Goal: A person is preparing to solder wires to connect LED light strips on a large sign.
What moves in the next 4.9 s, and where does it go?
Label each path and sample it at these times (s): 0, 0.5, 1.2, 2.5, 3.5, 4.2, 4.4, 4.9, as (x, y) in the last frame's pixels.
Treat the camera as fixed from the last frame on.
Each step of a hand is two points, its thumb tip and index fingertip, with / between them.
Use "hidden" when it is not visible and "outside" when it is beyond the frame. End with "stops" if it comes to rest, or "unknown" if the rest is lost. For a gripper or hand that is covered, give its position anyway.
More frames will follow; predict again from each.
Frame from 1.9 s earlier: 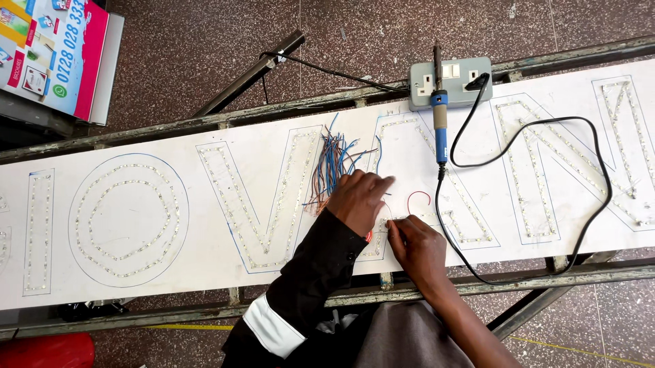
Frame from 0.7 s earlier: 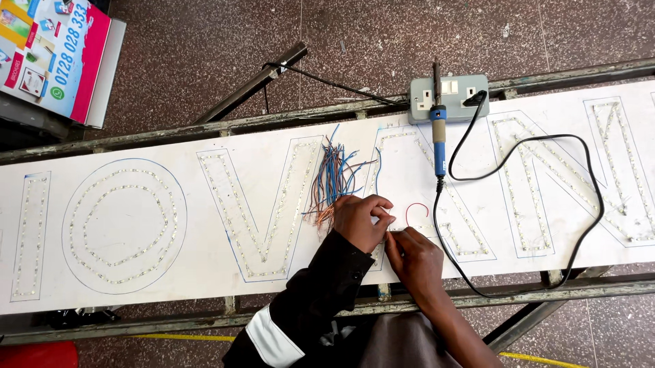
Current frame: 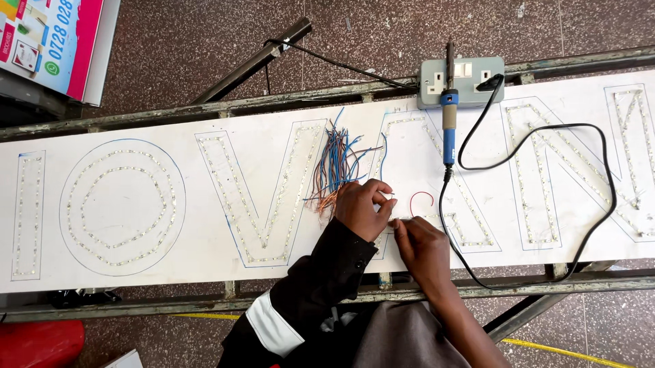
left hand: (390, 204)/(389, 194) (388, 199)/(389, 189) (385, 205)/(380, 197) (395, 196)/(382, 211) (377, 239)/(377, 228) (377, 233)/(370, 235) (379, 231)/(370, 232) (364, 240)/(372, 234)
right hand: (394, 219)/(392, 233) (394, 222)/(392, 227) (394, 222)/(394, 222) (391, 239)/(392, 235) (392, 232)/(392, 231) (394, 235)/(394, 235) (394, 235)/(394, 234) (398, 239)/(396, 236)

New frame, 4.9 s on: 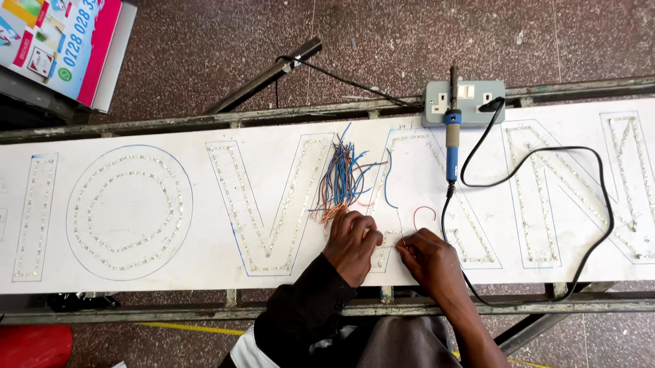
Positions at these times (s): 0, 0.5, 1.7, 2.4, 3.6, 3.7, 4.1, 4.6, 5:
orange solder spool: hidden (370, 248) (365, 235) (365, 243) stops
left hand: (367, 250)/(376, 244) (366, 256)/(382, 242) (376, 240)/(373, 241) (366, 251)/(366, 219) (371, 247)/(362, 219) stops
right hand: (401, 250)/(400, 248) (401, 247)/(399, 244) (396, 246)/(396, 246) (392, 245)/(392, 244) (389, 248)/(392, 238) (389, 247)/(391, 237) (388, 248)/(390, 240) (392, 248)/(391, 242) (393, 248)/(395, 243)

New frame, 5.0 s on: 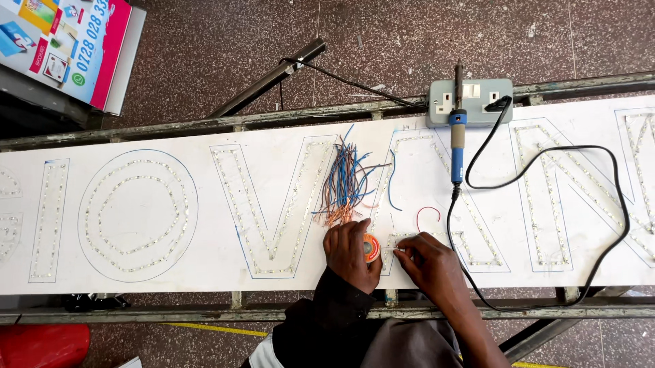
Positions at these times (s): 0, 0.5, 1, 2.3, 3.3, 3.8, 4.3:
left hand: (377, 254)/(368, 222) (377, 254)/(368, 221) (376, 255)/(368, 222) (377, 254)/(369, 222) (376, 251)/(370, 221) (378, 250)/(370, 221) (362, 254)/(350, 230)
right hand: (398, 252)/(399, 248) (397, 250)/(397, 247) (398, 248)/(398, 244) (396, 240)/(404, 251) (405, 239)/(402, 237) (407, 241)/(406, 242) (435, 236)/(430, 240)

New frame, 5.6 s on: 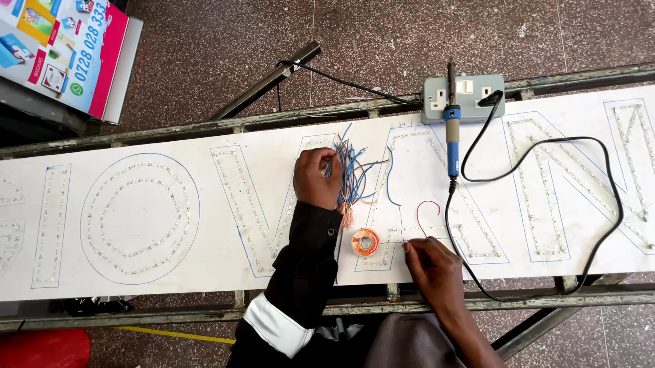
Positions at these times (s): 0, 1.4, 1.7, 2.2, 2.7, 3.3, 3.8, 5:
blue and grey soldering iron: (452, 120) (450, 119) (452, 116) (505, 159) (469, 201) (441, 210) (438, 214) (414, 226)
short dark wire piece: hidden hidden hidden (307, 172) (301, 172) (306, 190) (307, 183) hidden
left hand: (334, 160)/(334, 154) (334, 165)/(334, 162) (336, 165)/(336, 163) (287, 178)/(295, 175) (303, 181)/(308, 173) (305, 183)/(308, 180) (303, 184)/(312, 174) (411, 233)/(413, 216)
right hand: (408, 247)/(408, 249) (441, 151)/(465, 122) (455, 145)/(466, 125) (498, 196)/(526, 174) (469, 234)/(482, 212) (446, 241)/(455, 220) (445, 246)/(453, 225) (436, 262)/(423, 277)

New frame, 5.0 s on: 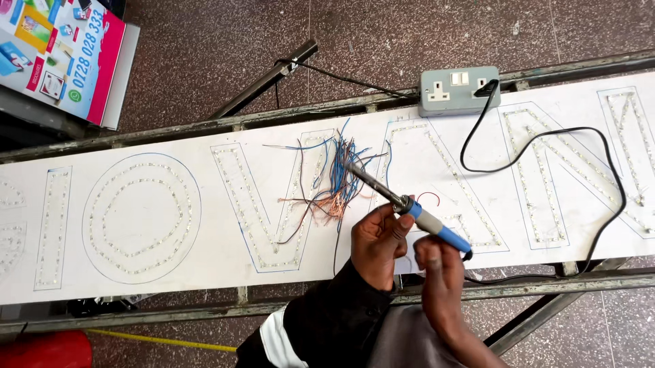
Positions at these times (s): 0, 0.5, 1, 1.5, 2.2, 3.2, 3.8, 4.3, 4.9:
blue and grey soldering iron: (413, 211) (470, 211) (475, 230) (472, 230) (474, 232) (477, 235) (474, 233) (467, 219) (438, 202)
short dark wire piece: hidden hidden (388, 237) (385, 236) (383, 234) (383, 233) (383, 233) (371, 224) (358, 234)
left hand: (411, 218)/(412, 202) (394, 244)/(405, 233) (384, 243)/(390, 247) (379, 242)/(389, 249) (377, 242)/(385, 247) (377, 243)/(385, 247) (377, 242)/(383, 248) (366, 231)/(373, 230) (354, 240)/(360, 238)
right hand: (435, 245)/(424, 262) (502, 210)/(468, 195) (500, 218)/(473, 225) (498, 218)/(470, 224) (502, 225)/(474, 224) (507, 230)/(480, 227) (499, 227)/(477, 225) (484, 228)/(485, 214) (455, 200)/(445, 193)

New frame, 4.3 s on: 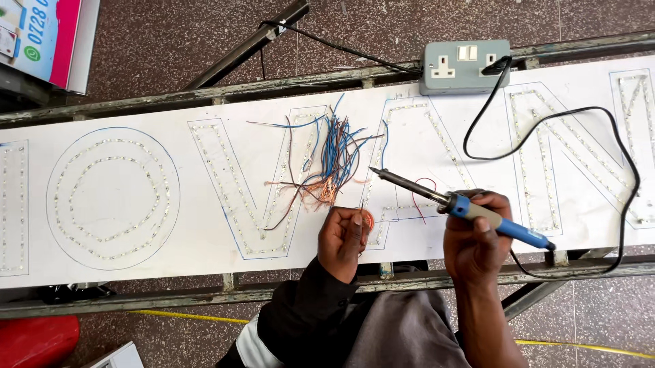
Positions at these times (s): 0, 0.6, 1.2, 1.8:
blue and grey soldering iron: (464, 208) (433, 187) stops
short dark wire piece: (362, 210) (348, 221) (335, 206) (332, 194)
left hand: (357, 217)/(364, 216) (344, 228)/(350, 224) (330, 215)/(332, 212) (330, 197)/(329, 198)
right hand: (482, 219)/(482, 203) (452, 187)/(441, 178) (458, 180)/(443, 174) (454, 185)/(436, 174)

